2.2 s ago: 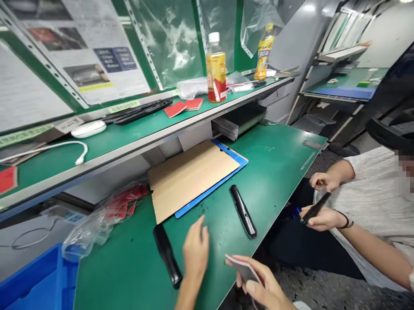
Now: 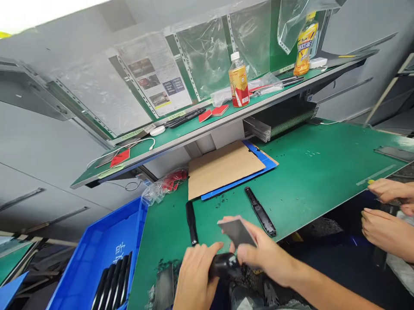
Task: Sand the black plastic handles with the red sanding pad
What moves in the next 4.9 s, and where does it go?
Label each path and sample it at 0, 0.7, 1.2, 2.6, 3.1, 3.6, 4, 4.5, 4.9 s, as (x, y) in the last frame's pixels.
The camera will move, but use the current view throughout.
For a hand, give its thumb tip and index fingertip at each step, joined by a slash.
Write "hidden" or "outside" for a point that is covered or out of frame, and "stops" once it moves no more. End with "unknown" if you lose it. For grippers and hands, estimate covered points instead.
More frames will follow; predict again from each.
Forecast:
red sanding pad: (237, 233) outside (231, 191) (215, 291) (266, 288) (227, 220) (237, 262) (214, 284) (236, 253)
slim black plastic handle: (221, 265) (214, 245) hidden (191, 227) (189, 253) (169, 267) (171, 270) (168, 253) (187, 257)
left hand: (220, 267)/(222, 253) (212, 221)/(217, 215) unknown
right hand: (235, 243)/(224, 219) (233, 307)/(207, 302) (234, 212)/(221, 210) (279, 199)/(268, 193) (250, 300)/(238, 266) (235, 246)/(229, 228) (252, 293)/(232, 247) (222, 272)/(215, 245) (248, 275)/(229, 239)

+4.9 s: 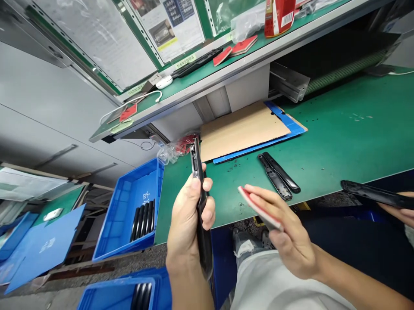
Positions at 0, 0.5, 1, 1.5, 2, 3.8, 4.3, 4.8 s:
red sanding pad: (260, 209) (215, 294) (242, 213) (204, 202) (219, 202) (259, 163) (238, 256) (212, 264)
slim black plastic handle: (201, 207) (195, 200) (177, 197) (156, 194) (177, 183) (184, 183) stops
contoured black plastic handle: (275, 178) (275, 178) (275, 178) (275, 178) (275, 178) (202, 214) (213, 214) (198, 226)
left hand: (198, 177)/(204, 167) (188, 177)/(190, 170) (159, 180)/(166, 181) (155, 180)/(156, 185) (179, 176)/(173, 175) (202, 201)/(211, 195) (213, 199)/(218, 193) unknown
right hand: (273, 232)/(251, 195) outside/(208, 302) (246, 228)/(235, 202) (210, 216)/(198, 201) (216, 207)/(215, 192) (268, 163)/(249, 163) (250, 279)/(220, 255) (218, 253)/(201, 247)

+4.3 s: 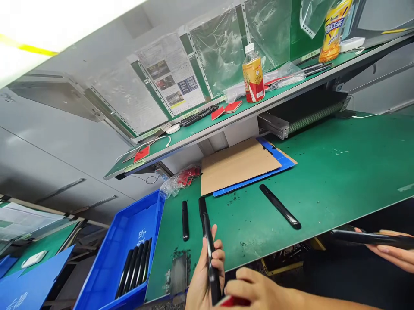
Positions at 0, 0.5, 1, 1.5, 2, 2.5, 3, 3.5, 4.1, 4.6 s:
red sanding pad: (232, 302) outside (251, 236) (236, 241) (219, 246) (216, 242) (211, 246) outside (251, 290) outside
contoured black plastic handle: (211, 257) (196, 271) (175, 292) (186, 262) (166, 284) (154, 294) (137, 305) (188, 273) (190, 258) (190, 244)
right hand: outside/(215, 301) (215, 302)/(198, 295) (256, 236)/(238, 222) unknown

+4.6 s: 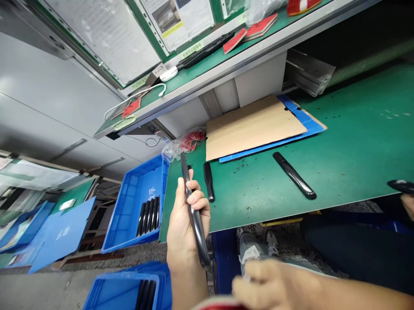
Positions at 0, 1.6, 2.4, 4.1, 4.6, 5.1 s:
red sanding pad: (219, 304) (217, 222) (207, 261) (252, 236) (282, 207) (231, 291)
contoured black plastic handle: (195, 211) (197, 214) (187, 189) (213, 182) stops
slim black plastic handle: (294, 176) (294, 176) (294, 176) (260, 256) (240, 244) (243, 254)
left hand: (183, 184)/(191, 174) (178, 185)/(187, 174) (177, 176)/(184, 175) (240, 220)/(249, 214) (221, 208)/(222, 198) (236, 222)/(234, 206)
right hand: outside/(226, 306) (234, 222)/(218, 210) (211, 287)/(196, 274) (261, 243)/(242, 226) (293, 191)/(261, 193) (244, 305)/(219, 290)

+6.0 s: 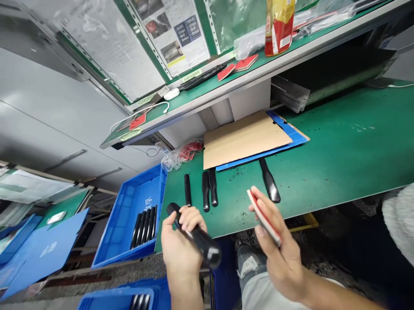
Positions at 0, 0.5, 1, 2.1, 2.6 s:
red sanding pad: (263, 217) hidden hidden (208, 249) (207, 260)
slim black plastic handle: (194, 235) (211, 210) (217, 215) hidden (178, 201)
left hand: (183, 212)/(180, 215) (197, 193)/(194, 206) (206, 194)/(198, 207) unknown

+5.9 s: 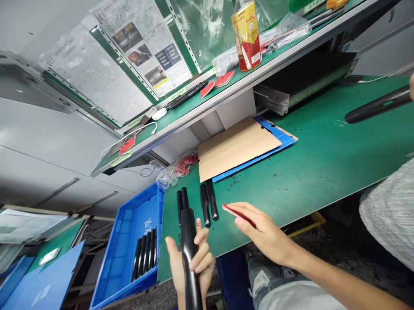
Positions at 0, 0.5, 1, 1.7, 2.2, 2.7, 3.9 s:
red sanding pad: (236, 214) (227, 207) (229, 220) (233, 246) (235, 254) (236, 261) (258, 188)
contoured black plastic handle: (190, 258) (189, 239) (197, 229) (192, 240) (181, 265) (193, 240) (195, 201)
left hand: (176, 234)/(192, 220) (180, 224)/(176, 238) (184, 216)/(181, 228) (182, 218)/(174, 232) (172, 222)/(162, 240) (175, 212)/(183, 224) (199, 203)/(193, 200)
right hand: (238, 217)/(226, 206) outside/(208, 251) unknown

